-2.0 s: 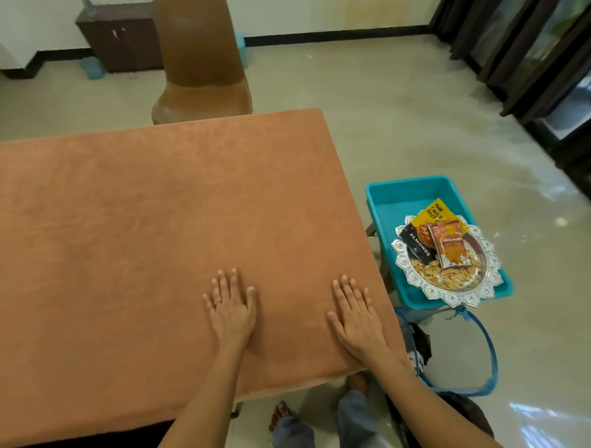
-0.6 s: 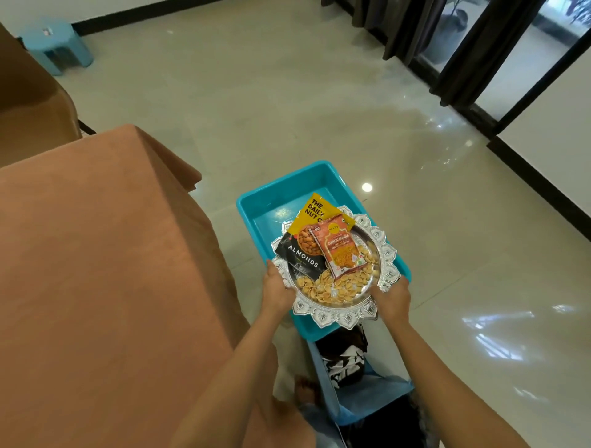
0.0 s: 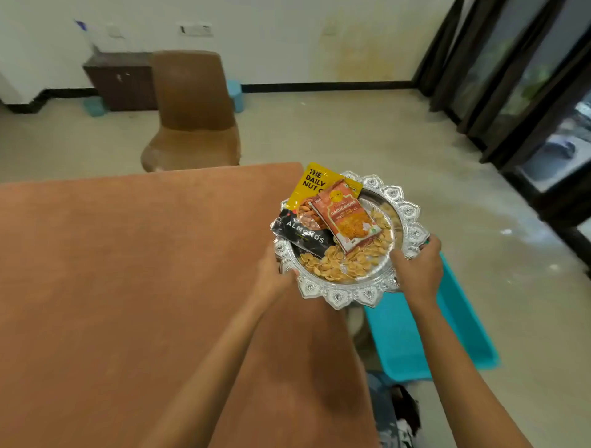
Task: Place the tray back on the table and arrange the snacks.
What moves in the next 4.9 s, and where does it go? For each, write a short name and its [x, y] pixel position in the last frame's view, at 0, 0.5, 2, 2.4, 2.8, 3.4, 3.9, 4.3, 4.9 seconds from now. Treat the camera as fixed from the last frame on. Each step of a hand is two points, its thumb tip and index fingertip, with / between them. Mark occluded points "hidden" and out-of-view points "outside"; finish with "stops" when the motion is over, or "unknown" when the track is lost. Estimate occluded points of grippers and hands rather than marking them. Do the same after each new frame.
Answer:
ornate silver tray: [350, 240] [127, 241] outside stops
yellow and black almond packet: [309, 208] [309, 208] outside outside outside [119, 236] [179, 301] [173, 290] [173, 290]
small orange snack packet: [345, 215] [345, 215] outside outside outside [212, 260] [238, 296] [227, 290] [227, 290]
left hand: [290, 273]/[273, 246] [79, 286]/[56, 252] outside outside outside [96, 272]/[79, 270] [160, 324]/[140, 305] [168, 325]/[174, 303] outside
right hand: [384, 246]/[411, 238] [200, 230]/[226, 225] outside/[6, 267] outside outside [212, 261]/[217, 259] [242, 293]/[256, 275] [220, 305]/[235, 281] outside

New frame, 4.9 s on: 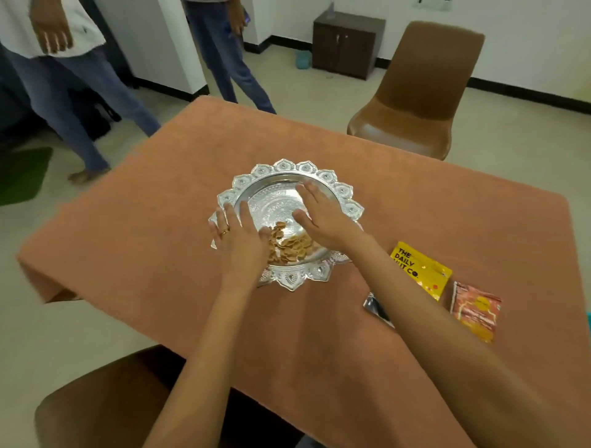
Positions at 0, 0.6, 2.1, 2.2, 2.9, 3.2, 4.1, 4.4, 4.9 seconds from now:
pile of nut shells: [290, 247] [271, 247] [274, 220] [264, 216] [239, 218] [247, 217] [425, 285] [537, 423] outside
left hand: [259, 226]/[241, 201] [234, 222]/[240, 209] [260, 201]/[265, 195] [252, 196]/[257, 192] [221, 196]/[228, 191] [227, 198]/[242, 190] [448, 270]/[472, 272] outside outside
right hand: [296, 209]/[302, 185] [264, 244]/[265, 205] [289, 182]/[274, 179] [302, 183]/[291, 184] [244, 239]/[250, 229] [277, 197]/[279, 211] [507, 297]/[506, 304] outside outside

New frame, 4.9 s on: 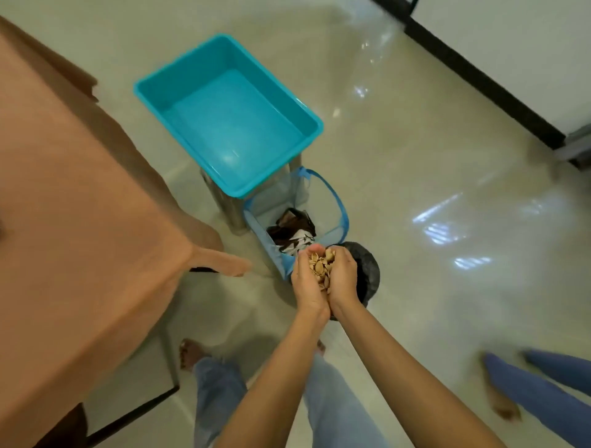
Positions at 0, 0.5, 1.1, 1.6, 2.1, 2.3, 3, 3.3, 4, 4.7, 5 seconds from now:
pile of nut shells: [321, 267] [341, 292] [323, 272] [323, 272] [323, 272] [323, 272] [323, 272] hidden hidden hidden hidden
left hand: [313, 256]/[326, 252] [338, 273]/[341, 272] [331, 268]/[327, 268] [343, 260]/[338, 265] [349, 250]/[348, 248] [338, 271]/[331, 270] outside outside outside outside outside
right hand: [329, 259]/[321, 263] [353, 279]/[343, 275] [360, 268]/[356, 266] [350, 268]/[347, 261] unknown

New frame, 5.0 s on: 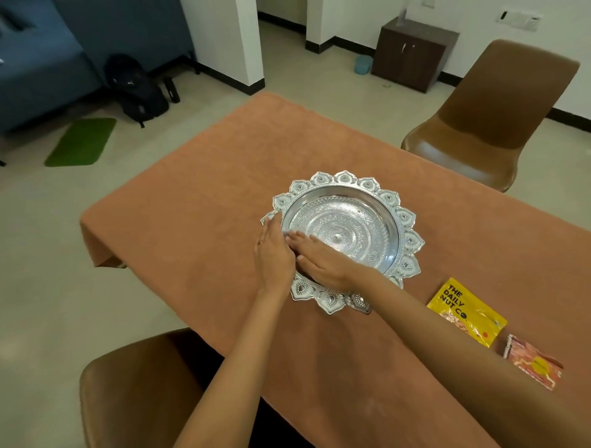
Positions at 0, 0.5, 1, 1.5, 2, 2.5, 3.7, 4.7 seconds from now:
left hand: [280, 238]/[280, 212] [280, 239]/[284, 213] [280, 243]/[284, 213] [282, 237]/[285, 212] [311, 261]/[314, 255] [358, 277]/[338, 280] [345, 265]/[346, 260] outside
right hand: [299, 257]/[290, 238] [354, 263]/[349, 270] [304, 257]/[310, 262] [312, 255]/[329, 276] [377, 222]/[393, 233] [385, 233]/[397, 249] [404, 240]/[422, 259] outside

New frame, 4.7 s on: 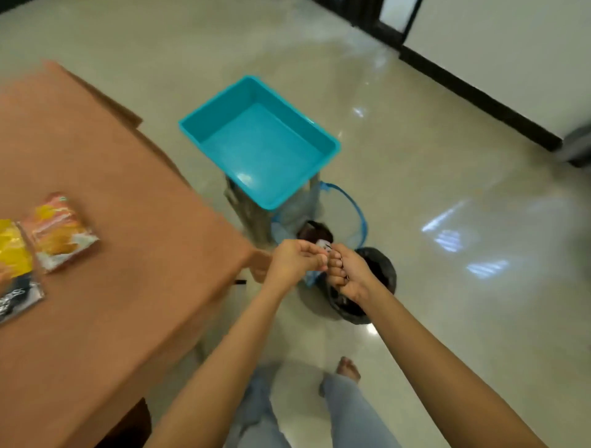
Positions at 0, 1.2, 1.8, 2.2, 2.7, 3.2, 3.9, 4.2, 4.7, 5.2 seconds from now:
yellow and black almond packet: [14, 270] [14, 270] [14, 270] [14, 270] [14, 270] [14, 270] [6, 276] [3, 272] outside outside
small orange snack packet: [57, 232] [57, 232] [57, 232] [57, 232] [57, 232] [57, 232] [54, 231] [71, 229] outside outside
left hand: [324, 264]/[325, 261] [364, 274]/[365, 276] [376, 271]/[365, 271] [378, 259]/[364, 269] [347, 251]/[344, 262] [188, 199]/[202, 205] outside outside outside outside
right hand: [333, 247]/[340, 258] [377, 276]/[379, 272] [399, 264]/[385, 263] [398, 257]/[391, 252] [389, 211]/[380, 208] [230, 164]/[227, 164] [34, 239]/[61, 223] [60, 251]/[89, 234] outside outside

